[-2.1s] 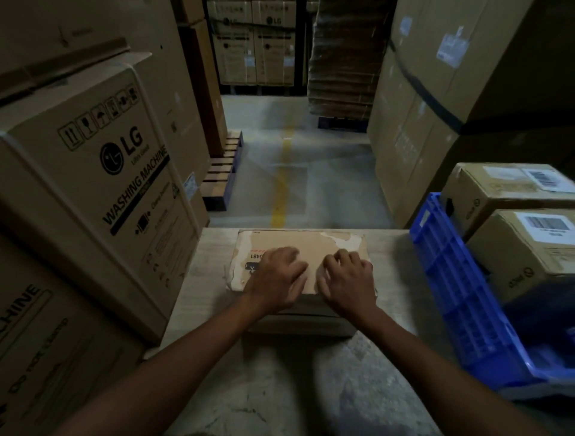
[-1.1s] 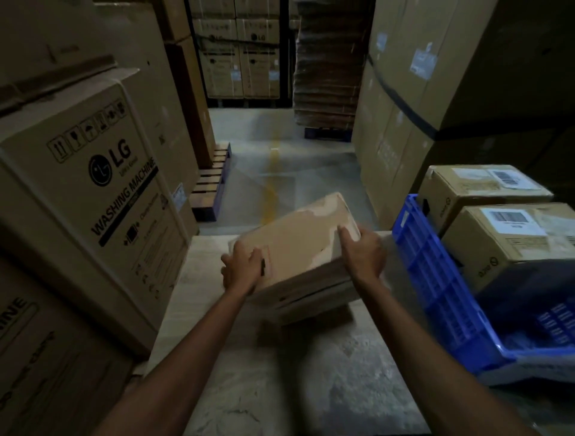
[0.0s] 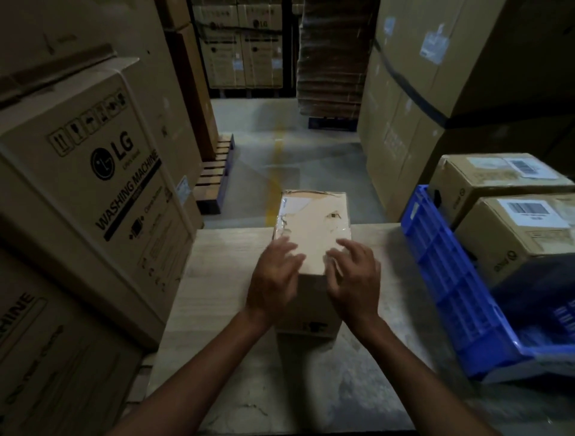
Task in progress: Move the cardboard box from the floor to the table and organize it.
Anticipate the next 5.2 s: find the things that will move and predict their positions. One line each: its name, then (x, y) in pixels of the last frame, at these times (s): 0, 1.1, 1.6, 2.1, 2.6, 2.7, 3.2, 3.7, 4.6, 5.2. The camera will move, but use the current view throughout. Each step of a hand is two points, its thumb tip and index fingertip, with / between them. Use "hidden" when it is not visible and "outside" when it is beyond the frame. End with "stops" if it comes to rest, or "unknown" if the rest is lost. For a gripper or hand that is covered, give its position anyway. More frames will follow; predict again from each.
taped PICO cardboard box: (311, 261) (311, 261) (311, 261) (311, 261) (304, 260) (303, 263) (303, 270) (303, 270) (296, 244) (305, 252)
left hand: (292, 263)/(299, 254) (313, 238)/(308, 221) (310, 220)/(307, 213) (282, 203)/(287, 219) (249, 204)/(274, 217) (250, 219)/(273, 234) (279, 268)/(277, 256) (297, 286)/(294, 272) (251, 223)/(274, 224) (301, 259)/(299, 250)
right hand: (331, 260)/(330, 254) (315, 234)/(322, 221) (315, 222)/(322, 223) (330, 214)/(335, 227) (368, 208)/(343, 226) (362, 225)/(338, 246) (323, 276)/(331, 258) (310, 286)/(315, 272) (352, 224)/(328, 242) (311, 256)/(315, 246)

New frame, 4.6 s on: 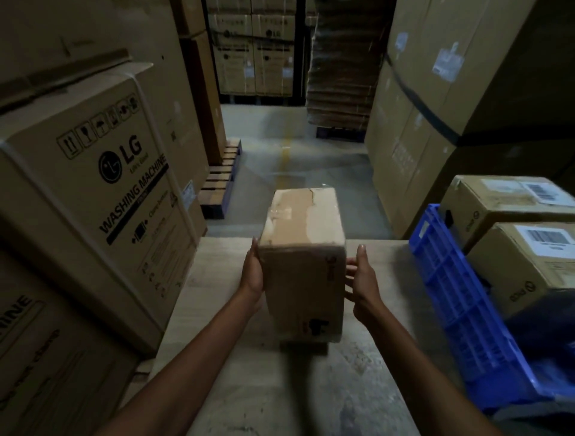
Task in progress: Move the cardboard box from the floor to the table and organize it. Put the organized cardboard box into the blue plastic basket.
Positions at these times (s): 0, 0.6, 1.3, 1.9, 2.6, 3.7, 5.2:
taped PICO cardboard box: (303, 263) (312, 272) (312, 272) (312, 272) (309, 287) (237, 254) hidden
left hand: (258, 238)/(282, 240) (308, 280)/(306, 270) (313, 248)/(312, 237) (301, 231)/(290, 208) (325, 275)/(322, 262) (211, 254)/(210, 234) outside
right hand: (362, 245)/(336, 262) (319, 277)/(323, 265) (316, 250)/(323, 244) (316, 240)/(326, 224) (366, 254)/(353, 264) (248, 252)/(265, 237) unknown

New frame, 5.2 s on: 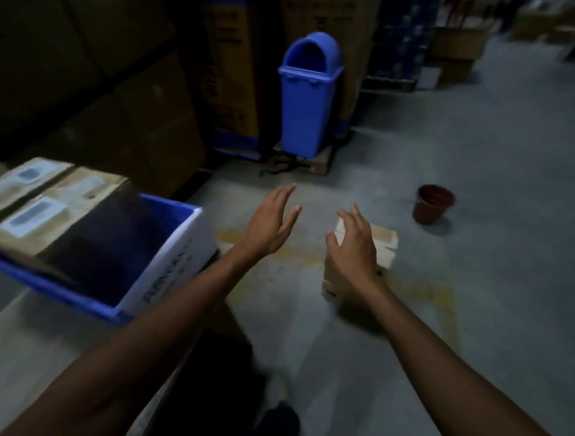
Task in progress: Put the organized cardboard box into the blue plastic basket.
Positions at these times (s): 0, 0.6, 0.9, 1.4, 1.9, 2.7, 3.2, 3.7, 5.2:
taped PICO cardboard box: (367, 250) (367, 250) (367, 250) (366, 246) (364, 229) (305, 285) outside outside outside
left hand: (299, 205)/(293, 185) (343, 185)/(338, 185) (342, 192)/(338, 198) (340, 231)/(335, 244) (338, 195)/(334, 202) (245, 286)/(228, 284) outside outside outside
right hand: (329, 231)/(339, 211) (403, 201)/(397, 209) (416, 217)/(405, 225) (397, 251)/(390, 257) (407, 215)/(406, 217) (346, 223)/(339, 224) (246, 353)/(238, 301) (131, 392)/(120, 363) outside

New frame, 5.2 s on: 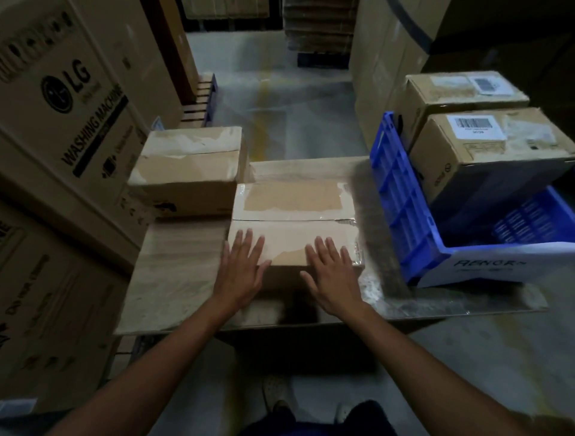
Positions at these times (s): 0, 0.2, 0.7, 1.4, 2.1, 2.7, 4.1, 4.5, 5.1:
left hand: (268, 260)/(261, 237) (267, 263)/(262, 242) (272, 245)/(263, 220) (264, 220)/(258, 197) (287, 206)/(282, 184) (297, 220)/(298, 211) (284, 262)/(290, 238) (270, 240)/(257, 217) (248, 199)/(244, 208)
right hand: (303, 269)/(311, 245) (301, 264)/(311, 254) (276, 247)/(290, 230) (260, 228)/(266, 206) (285, 216)/(303, 185) (308, 217)/(324, 199) (296, 254)/(306, 245) (308, 241)/(332, 224) (324, 215)/(347, 205)

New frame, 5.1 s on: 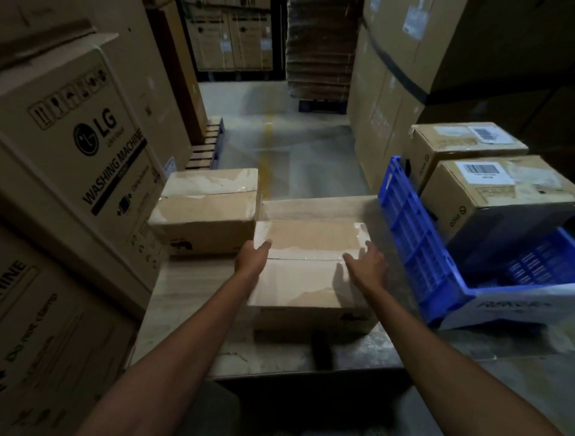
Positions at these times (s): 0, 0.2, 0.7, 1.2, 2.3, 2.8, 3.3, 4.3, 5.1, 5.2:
taped PICO cardboard box: (312, 272) (319, 262) (321, 250) (322, 251) (322, 251) (322, 251) (322, 251) (322, 251) (327, 245) (328, 244)
left hand: (268, 239)/(263, 247) (265, 228)/(260, 240) (250, 233)/(256, 248) (290, 266)/(287, 246) (304, 229)/(301, 216) (332, 233)/(325, 227) (333, 249)/(327, 250) (313, 233)/(305, 209) (283, 206)/(273, 205) (281, 212)/(274, 215)
right hand: (343, 255)/(365, 244) (358, 244)/(387, 235) (366, 269)/(390, 261) (339, 271)/(345, 238) (307, 237)/(312, 218) (333, 236)/(340, 220) (350, 249)/(355, 250) (324, 233)/(336, 210) (367, 213)/(394, 198) (369, 216)/(388, 212)

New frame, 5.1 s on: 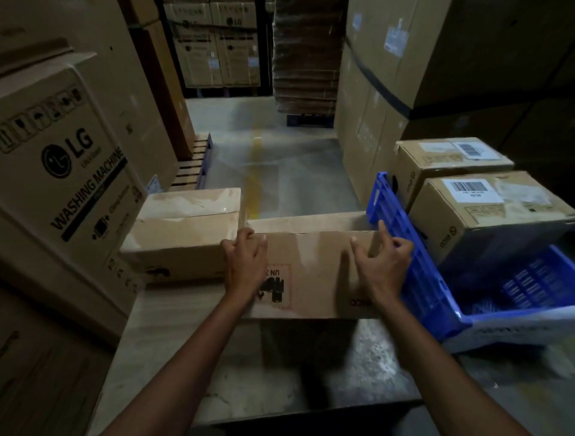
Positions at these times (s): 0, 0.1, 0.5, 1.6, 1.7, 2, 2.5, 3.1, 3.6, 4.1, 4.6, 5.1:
taped PICO cardboard box: (312, 274) (313, 273) (308, 279) (307, 276) (307, 276) (307, 276) (307, 276) (307, 276) (307, 276) (308, 281) (309, 263) (307, 272)
left hand: (263, 233)/(253, 231) (261, 239)/(254, 242) (264, 302)/(254, 300) (281, 284)/(275, 264) (281, 280)/(275, 259) (284, 260)/(279, 247) (307, 253)/(304, 233) (317, 274)/(314, 257) (322, 298)/(321, 277) (284, 262)/(252, 246) (234, 227)/(253, 235) (242, 260)/(238, 253)
right hand: (353, 238)/(382, 221) (355, 241)/(376, 236) (346, 300)/(367, 299) (283, 288)/(296, 264) (281, 287)/(296, 266) (277, 278)/(291, 244) (301, 265)/(318, 232) (326, 270)/(340, 251) (323, 291)/(341, 273) (334, 280)/(356, 259) (359, 233)/(377, 236) (358, 277)/(385, 254)

